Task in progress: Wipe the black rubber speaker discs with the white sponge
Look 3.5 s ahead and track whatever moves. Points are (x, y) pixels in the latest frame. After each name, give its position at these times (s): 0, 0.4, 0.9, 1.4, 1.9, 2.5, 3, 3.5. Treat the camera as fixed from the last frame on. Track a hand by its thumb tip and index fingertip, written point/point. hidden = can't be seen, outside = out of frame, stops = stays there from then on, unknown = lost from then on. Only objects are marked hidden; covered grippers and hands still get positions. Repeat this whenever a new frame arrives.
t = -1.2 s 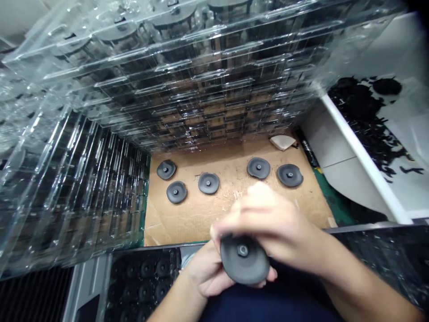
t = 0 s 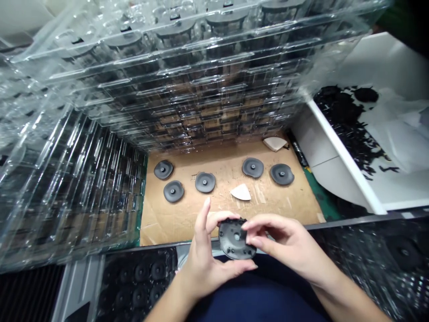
black rubber speaker disc: (237, 239) (237, 253) (242, 242) (241, 238) (239, 238) (239, 237) (244, 250) (244, 247)
left hand: (251, 272)/(206, 202) (253, 292)/(219, 199) (259, 280)/(222, 200) (256, 265)/(223, 206) (255, 266)/(224, 208) (255, 267)/(221, 208) (261, 298)/(226, 199) (262, 297)/(226, 203)
right hand: (249, 239)/(241, 229) (250, 264)/(246, 257) (255, 253)/(251, 248) (259, 243)/(255, 241) (256, 245)/(254, 241) (253, 244)/(253, 242) (256, 266)/(256, 257) (265, 256)/(264, 250)

